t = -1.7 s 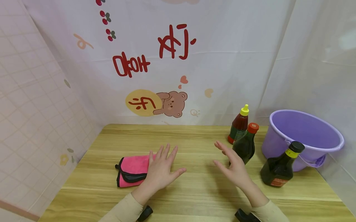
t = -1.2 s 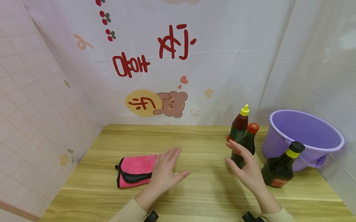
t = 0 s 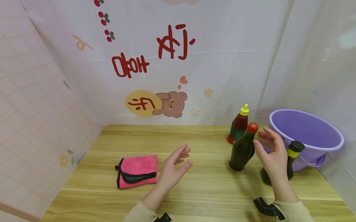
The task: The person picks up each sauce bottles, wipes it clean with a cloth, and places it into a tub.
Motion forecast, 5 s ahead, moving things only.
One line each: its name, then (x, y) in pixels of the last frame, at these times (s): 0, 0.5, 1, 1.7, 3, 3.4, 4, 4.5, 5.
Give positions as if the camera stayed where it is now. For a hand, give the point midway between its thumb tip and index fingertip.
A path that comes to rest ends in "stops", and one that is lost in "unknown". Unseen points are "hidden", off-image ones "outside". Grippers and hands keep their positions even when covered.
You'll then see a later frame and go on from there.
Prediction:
dark sauce bottle with red cap: (243, 149) (243, 149) (243, 149) (242, 150) (209, 149) (203, 150) (198, 150) (195, 149) (193, 149)
left hand: (190, 154) (194, 154) (194, 151) (186, 145) (151, 158) (149, 164) (148, 172) (149, 175) (150, 177)
right hand: (262, 136) (255, 131) (251, 131) (250, 130) (211, 129) (204, 129) (199, 130) (195, 129) (193, 129)

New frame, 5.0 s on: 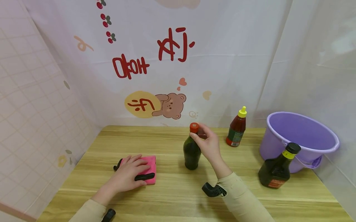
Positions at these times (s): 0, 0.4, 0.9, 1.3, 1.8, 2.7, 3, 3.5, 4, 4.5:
pink cloth with black trim: (137, 171) (137, 171) (137, 171) (137, 171) (138, 171) (140, 168) (146, 163) (158, 152) (170, 141) (177, 140)
left hand: (148, 177) (149, 178) (149, 180) (149, 178) (150, 176) (151, 165) (156, 159) (165, 146) (173, 134) (180, 131)

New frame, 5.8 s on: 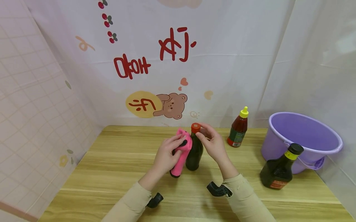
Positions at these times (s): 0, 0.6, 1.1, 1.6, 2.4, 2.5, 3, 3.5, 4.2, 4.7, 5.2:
pink cloth with black trim: (181, 153) (178, 158) (176, 161) (174, 166) (173, 171) (173, 171) (168, 163) (170, 146) (181, 144) (184, 146) (182, 151)
left hand: (184, 144) (181, 152) (179, 158) (180, 163) (182, 171) (182, 171) (175, 160) (177, 142) (187, 142) (189, 144) (188, 148)

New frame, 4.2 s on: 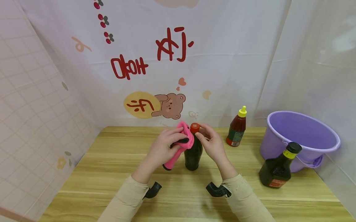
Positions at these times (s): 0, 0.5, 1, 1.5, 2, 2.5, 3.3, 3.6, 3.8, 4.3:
pink cloth with black trim: (179, 145) (182, 147) (181, 151) (179, 154) (177, 157) (176, 159) (175, 163) (174, 166) (174, 166) (172, 170)
left hand: (185, 142) (187, 145) (186, 148) (184, 152) (183, 156) (181, 158) (180, 161) (180, 164) (180, 164) (180, 168)

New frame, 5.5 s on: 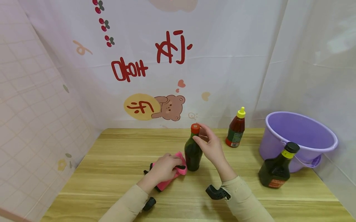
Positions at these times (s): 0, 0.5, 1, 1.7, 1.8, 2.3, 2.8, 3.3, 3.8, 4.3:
pink cloth with black trim: (170, 171) (166, 167) (166, 157) (176, 143) (178, 141) (182, 143) (183, 148) (182, 153) (181, 157) (180, 160)
left hand: (178, 170) (173, 162) (171, 153) (181, 138) (183, 138) (187, 139) (189, 145) (187, 151) (186, 155) (184, 157)

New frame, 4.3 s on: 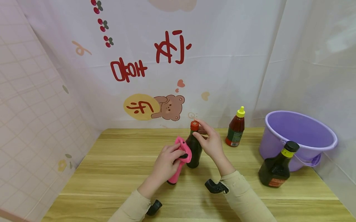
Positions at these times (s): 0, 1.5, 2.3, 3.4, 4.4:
pink cloth with black trim: (180, 160) (177, 170) (175, 172) (172, 148) (183, 145)
left hand: (184, 157) (184, 165) (184, 168) (177, 143) (187, 140)

